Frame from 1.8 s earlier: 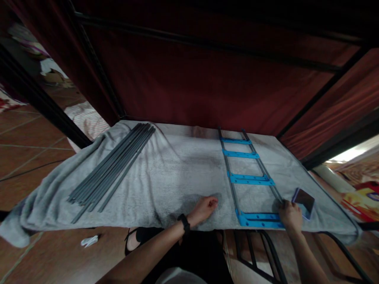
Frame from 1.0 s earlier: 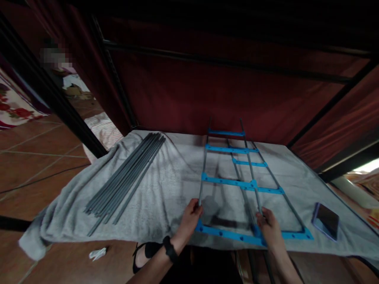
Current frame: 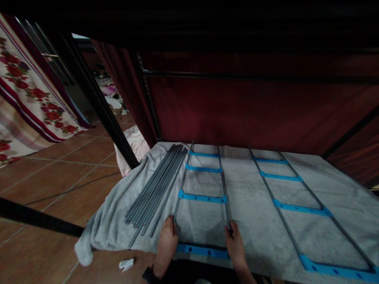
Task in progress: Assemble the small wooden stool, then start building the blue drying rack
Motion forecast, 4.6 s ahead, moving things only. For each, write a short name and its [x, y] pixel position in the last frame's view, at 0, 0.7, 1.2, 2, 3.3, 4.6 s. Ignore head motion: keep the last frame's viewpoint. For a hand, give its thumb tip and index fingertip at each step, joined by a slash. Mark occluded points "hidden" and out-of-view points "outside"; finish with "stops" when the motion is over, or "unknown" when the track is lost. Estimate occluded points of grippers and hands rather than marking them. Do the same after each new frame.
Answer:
left hand: [172, 226]/[175, 218] [172, 228]/[175, 218] [172, 226]/[175, 216] [170, 220]/[172, 211] [164, 215]/[166, 206] [165, 214]/[166, 206]

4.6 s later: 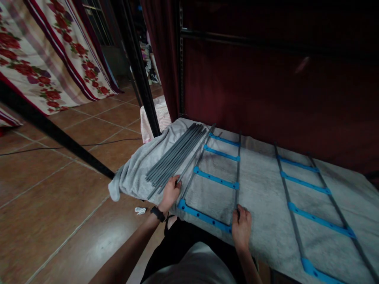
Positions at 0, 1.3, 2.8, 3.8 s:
blue and gray rack side frame: [219, 166] [219, 166] [216, 169] [213, 175]
gray metal rod: [196, 154] [244, 182] [236, 184] [281, 197]
left hand: [179, 182]/[180, 176] [197, 198]/[203, 195] [190, 182]/[193, 175] [185, 189]/[187, 182]
right hand: [236, 212]/[236, 206] [245, 202]/[241, 195] [238, 203]/[237, 208] [270, 194]/[264, 196]

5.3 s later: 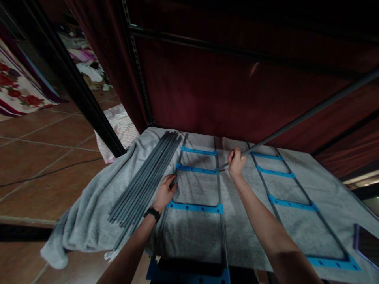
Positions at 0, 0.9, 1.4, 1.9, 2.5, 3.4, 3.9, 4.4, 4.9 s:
gray metal rod: [290, 125] [268, 131] [257, 116] [241, 105] [235, 112] [235, 114] [236, 116] [256, 97] [259, 100]
left hand: [175, 184]/[177, 176] [175, 184]/[177, 176] [175, 184]/[177, 176] [175, 184]/[176, 176] [176, 184]/[177, 176] [175, 185]/[177, 176] [175, 186]/[177, 177] [169, 184]/[173, 177] [161, 187]/[163, 181]
right hand: [237, 147]/[232, 158] [231, 149]/[230, 161] [227, 144]/[227, 156] [221, 142]/[224, 153] [220, 143]/[226, 154] unknown

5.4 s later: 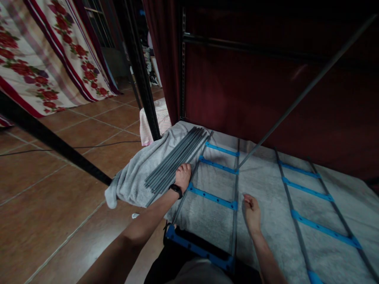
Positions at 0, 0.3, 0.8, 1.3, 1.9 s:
gray metal rod: [192, 158] [191, 159] [204, 155] [232, 157] [334, 142]
left hand: [186, 170]/[187, 167] [187, 170]/[190, 162] [195, 166]/[200, 158] [219, 163]/[225, 160] [197, 158]/[200, 154]
right hand: [246, 202]/[245, 197] [246, 202]/[245, 197] [251, 196]/[249, 192] [254, 160]/[252, 159] [324, 140]/[320, 141]

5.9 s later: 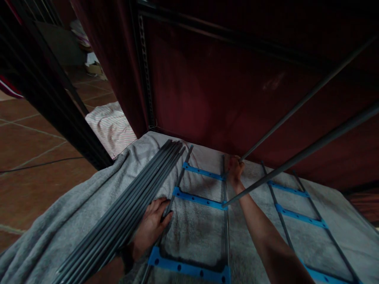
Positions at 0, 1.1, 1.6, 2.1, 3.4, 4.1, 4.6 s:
blue and gray rack side frame: [195, 229] [197, 225] [197, 226] [199, 219] [153, 194] [132, 193] [131, 195]
gray metal rod: [308, 152] [308, 152] [308, 152] [308, 152] outside [251, 259] [239, 242]
gray metal rod: [293, 111] [290, 109] [288, 112] [282, 115] [243, 202] [235, 197] [229, 191]
left hand: [170, 213]/[172, 205] [170, 213]/[171, 205] [170, 214]/[171, 205] [170, 214]/[171, 205] [169, 202]/[175, 185] [146, 203]/[149, 180] unknown

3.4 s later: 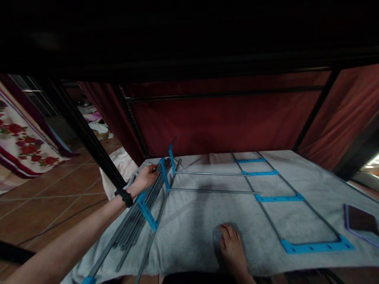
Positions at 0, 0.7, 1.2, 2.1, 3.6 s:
blue and gray rack side frame: [157, 192] [144, 196] stops
gray metal rod: [213, 191] [210, 191] [208, 191] [205, 191] [204, 191]
left hand: [159, 174]/[162, 169] [150, 179]/[150, 172] unknown
right hand: [226, 241]/[218, 229] [225, 241]/[218, 231] [227, 241]/[218, 229] [293, 206]/[291, 199] [311, 188]/[320, 188]

